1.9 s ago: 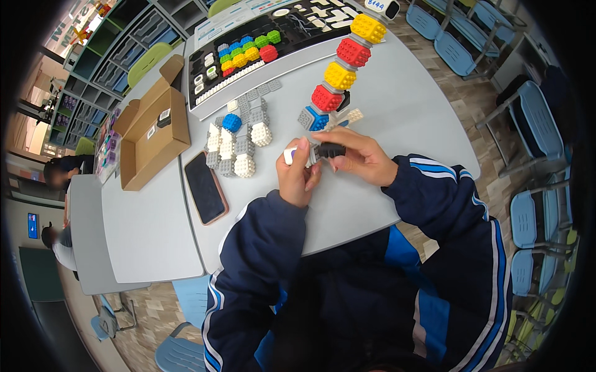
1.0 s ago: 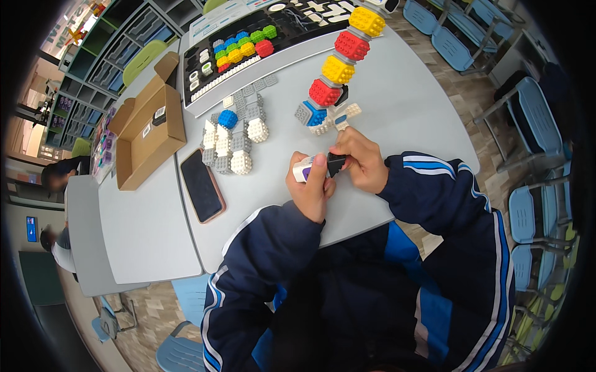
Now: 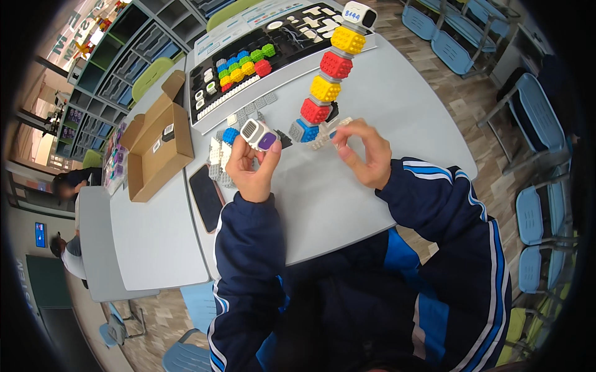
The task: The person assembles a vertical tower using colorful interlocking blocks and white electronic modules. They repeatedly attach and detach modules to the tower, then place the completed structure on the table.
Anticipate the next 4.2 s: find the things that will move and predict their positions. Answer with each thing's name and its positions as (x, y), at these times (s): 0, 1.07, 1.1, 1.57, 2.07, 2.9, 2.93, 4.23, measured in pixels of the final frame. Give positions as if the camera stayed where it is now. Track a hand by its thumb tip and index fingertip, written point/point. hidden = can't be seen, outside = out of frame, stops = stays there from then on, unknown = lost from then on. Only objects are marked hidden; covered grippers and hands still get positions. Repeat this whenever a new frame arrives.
white electronic module with purple button: (259, 136) (250, 122) (243, 126) (268, 154) (269, 153) (263, 152) (260, 154) (260, 122)
black block with gray connector plate: (282, 140) (274, 132) (271, 130) (286, 134) (287, 132) (285, 134) (283, 136) (287, 133)
left hand: (278, 143)/(261, 125) (260, 129)/(251, 119) (258, 133)/(249, 124) (280, 146)/(271, 141) (285, 146)/(272, 138) (279, 145)/(267, 136) (273, 144)/(264, 136) (277, 114)/(272, 116)
right hand: (338, 151)/(337, 128) (340, 125)/(341, 106) stops

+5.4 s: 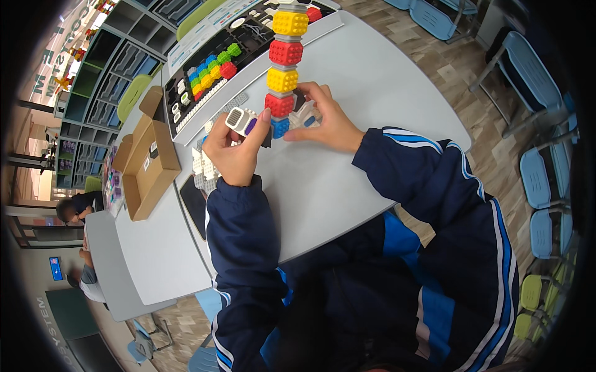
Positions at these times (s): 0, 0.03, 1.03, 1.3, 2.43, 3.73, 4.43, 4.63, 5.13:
white electronic module with purple button: (242, 122) (243, 120) (236, 115) (234, 115) (268, 176) (273, 187) (273, 192) (272, 199) (277, 196)
black block with gray connector plate: (267, 138) (267, 137) (263, 130) (261, 130) (289, 180) (293, 177) (293, 180) (291, 190) (291, 182)
left hand: (264, 114)/(253, 121) (263, 114)/(252, 120) (257, 107)/(242, 111) (255, 106)/(240, 110) (275, 190)/(261, 181) (208, 199)/(206, 192) (198, 199)/(197, 191) (235, 210)/(226, 196) (297, 198)/(279, 173)
right hand: (287, 139)/(293, 90) (287, 138)/(293, 90) (287, 129)/(276, 94) (286, 128)/(276, 94) (287, 197)/(278, 165) (288, 194)/(273, 159) (289, 197)/(273, 168) (288, 207)/(269, 180) (285, 191)/(273, 167)

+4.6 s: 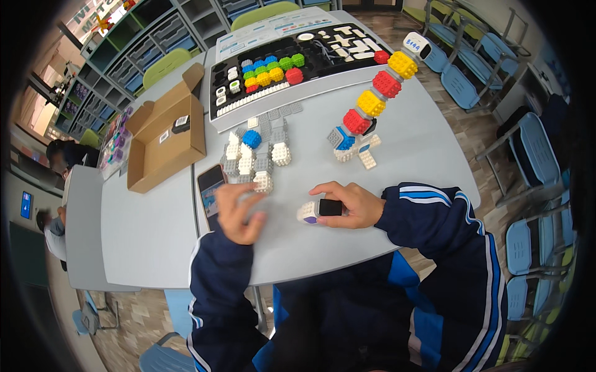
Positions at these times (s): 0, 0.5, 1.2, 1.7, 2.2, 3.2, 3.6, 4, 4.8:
black block with gray connector plate: (330, 207) (331, 201) (328, 206) (329, 210) (333, 179) (317, 202) stops
left hand: (263, 213)/(258, 196) (331, 217)/(320, 189) (329, 219)/(329, 200) (328, 221)/(330, 202) (318, 213)/(311, 191) (298, 195)/(298, 192) (296, 192)/(299, 193) (295, 188)/(302, 195) (294, 187)/(302, 196)
right hand: (322, 223)/(311, 193) (324, 207)/(316, 181) (327, 202)/(319, 192) (328, 200)/(319, 195) (342, 167)/(322, 168) (323, 201)/(317, 198) (322, 202)/(317, 201) stops

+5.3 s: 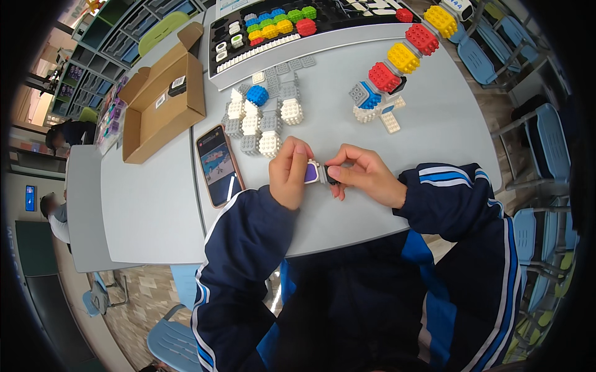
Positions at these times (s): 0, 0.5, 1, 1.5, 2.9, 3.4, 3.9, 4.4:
white electronic module with purple button: (311, 172) (311, 180) (309, 174) (312, 174) (315, 173) (321, 175) (333, 145) (306, 83)
black block with gray connector plate: (330, 175) (333, 185) (334, 162) (330, 169) (329, 171) (332, 172) (356, 147) (333, 101)
left hand: (301, 147)/(309, 158) (311, 155)/(313, 167) (302, 148)/(309, 160) (303, 149)/(308, 161) (303, 148)/(309, 162) (304, 151)/(311, 162) (341, 170)/(325, 129) (321, 88)/(312, 77)
right hand: (334, 171)/(332, 172) (336, 184)/(339, 184) (338, 159)/(337, 162) (335, 167)/(333, 169) (332, 170)/(334, 172) (333, 169)/(339, 172) (351, 120)/(339, 143) (426, 67)/(436, 71)

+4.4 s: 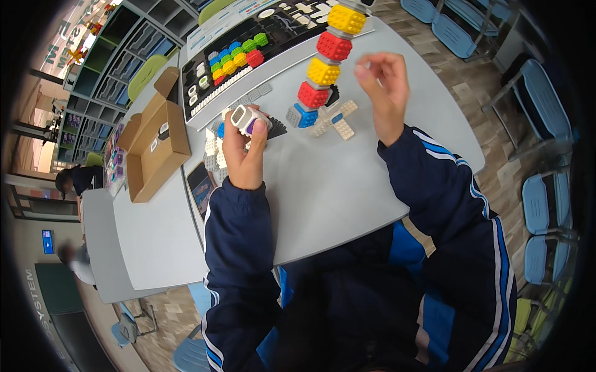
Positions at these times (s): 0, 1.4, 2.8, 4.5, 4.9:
white electronic module with purple button: (249, 120) (254, 144) (276, 154) (278, 157) (280, 151)
black block with gray connector plate: (276, 128) (279, 140) (300, 150) (302, 152) (304, 146)
left hand: (260, 121)/(254, 111) (263, 142)/(256, 133) (290, 151)/(278, 141) (290, 153)/(279, 144) unknown
right hand: (354, 69)/(370, 68) (298, 153)/(305, 162) (305, 153)/(319, 163) (305, 155)/(319, 167) unknown

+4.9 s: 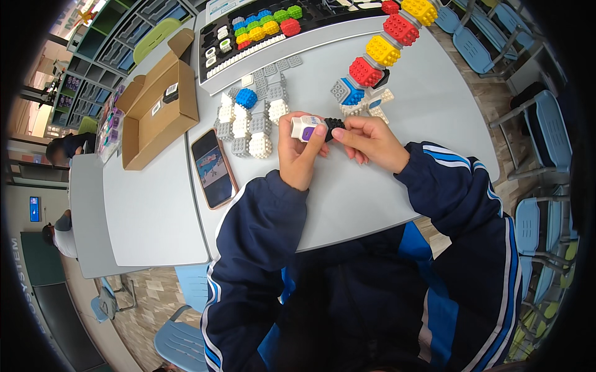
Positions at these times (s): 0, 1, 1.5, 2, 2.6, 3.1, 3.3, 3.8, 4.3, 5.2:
white electronic module with purple button: (310, 127) (316, 114) (313, 116) (311, 117) (312, 117) (312, 116) (316, 115) (313, 108) stops
black block with gray connector plate: (337, 125) (342, 110) (339, 111) (338, 112) (338, 112) (338, 111) stops

